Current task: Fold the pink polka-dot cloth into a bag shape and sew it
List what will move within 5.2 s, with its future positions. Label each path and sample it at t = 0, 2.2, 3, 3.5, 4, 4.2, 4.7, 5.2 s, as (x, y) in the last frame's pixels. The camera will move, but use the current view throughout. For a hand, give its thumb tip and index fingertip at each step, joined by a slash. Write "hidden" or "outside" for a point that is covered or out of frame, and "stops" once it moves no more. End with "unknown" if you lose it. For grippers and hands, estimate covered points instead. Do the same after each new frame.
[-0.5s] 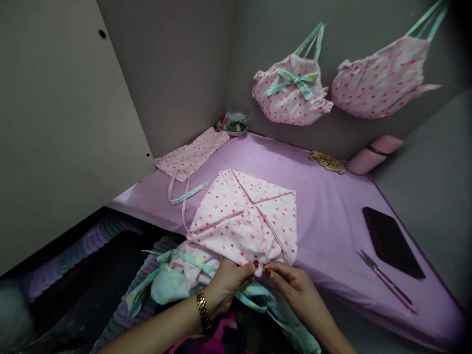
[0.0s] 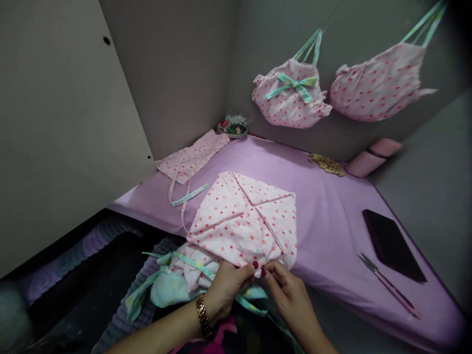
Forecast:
sewing needle with thread: (261, 267) (341, 237) (275, 264) (272, 265) (293, 251) (298, 249) (260, 267) (259, 270)
left hand: (259, 262)/(258, 258) (255, 263)/(253, 259) (255, 261)/(253, 262) (256, 262)/(254, 259) (255, 263)/(252, 256) (253, 261)/(250, 250) (253, 259)/(251, 246) (252, 261)/(249, 242)
right hand: (264, 270)/(260, 277) (343, 244)/(337, 240) (279, 267)/(276, 268) (277, 268)/(274, 268) (297, 256)/(294, 256) (301, 257)/(295, 253) (271, 275)/(260, 276) (271, 279)/(259, 272)

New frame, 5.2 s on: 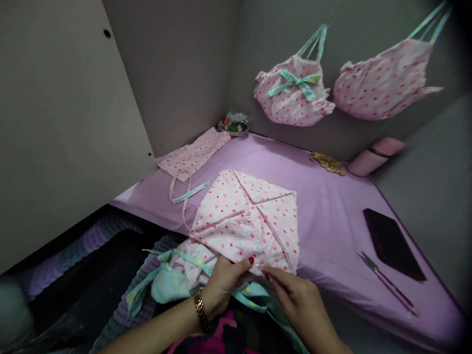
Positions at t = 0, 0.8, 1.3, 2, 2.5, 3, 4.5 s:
left hand: (254, 259)/(250, 240) (255, 259)/(250, 239) (255, 259)/(251, 238) (256, 257)/(252, 239) (256, 257)/(253, 239) (256, 258)/(257, 249) (257, 262)/(256, 260)
right hand: (272, 277)/(259, 270) (271, 277)/(259, 271) (270, 275)/(258, 271) (267, 274)/(256, 269) (265, 270)/(254, 269) (267, 272)/(255, 273) (262, 267)/(257, 274)

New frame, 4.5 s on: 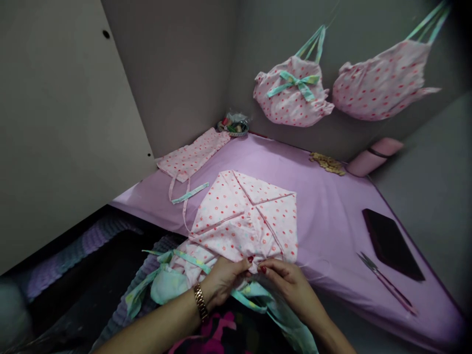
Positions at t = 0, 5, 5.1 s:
right hand: (261, 267)/(256, 275) (419, 228)/(426, 224) (422, 229)/(428, 224)

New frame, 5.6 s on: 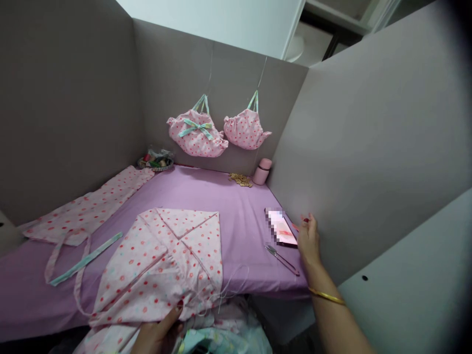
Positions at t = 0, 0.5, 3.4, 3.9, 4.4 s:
folded pink polka-dot cloth: (166, 267) (166, 268) (175, 263) (176, 264) (181, 260)
sewing needle with thread: hidden hidden (179, 306) (202, 279) (206, 273)
left hand: (184, 304)/(182, 316) (185, 304)/(184, 313) (175, 306)/(180, 287) (181, 324)/(179, 296) (169, 345)/outside
right hand: (303, 220)/(308, 213) (295, 237)/(297, 225) (184, 315)/(180, 305) (200, 283)/(202, 283) (204, 283)/(208, 282)

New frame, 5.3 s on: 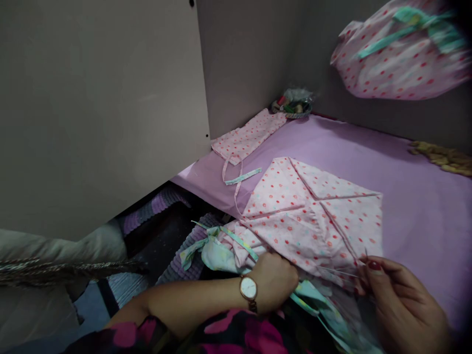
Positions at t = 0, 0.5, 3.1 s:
sewing needle with thread: (367, 256) (365, 254) (406, 261)
left hand: (290, 277)/(285, 281) (290, 279)/(286, 283) (300, 284)/(291, 275)
right hand: (365, 264)/(363, 262) (366, 264)/(363, 262) (402, 274)/(397, 268)

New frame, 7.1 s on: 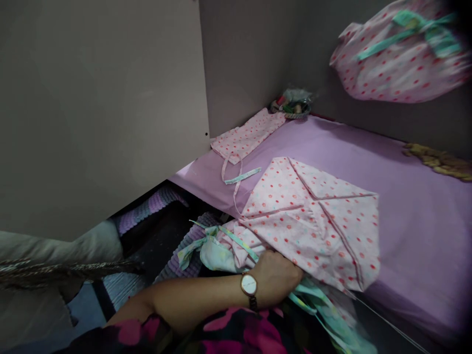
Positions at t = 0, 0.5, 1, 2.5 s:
sewing needle with thread: hidden hidden (342, 279) (389, 303)
left hand: (293, 273)/(292, 276) (294, 273)/(295, 275) (322, 273)/(316, 276) (319, 259)/(314, 255)

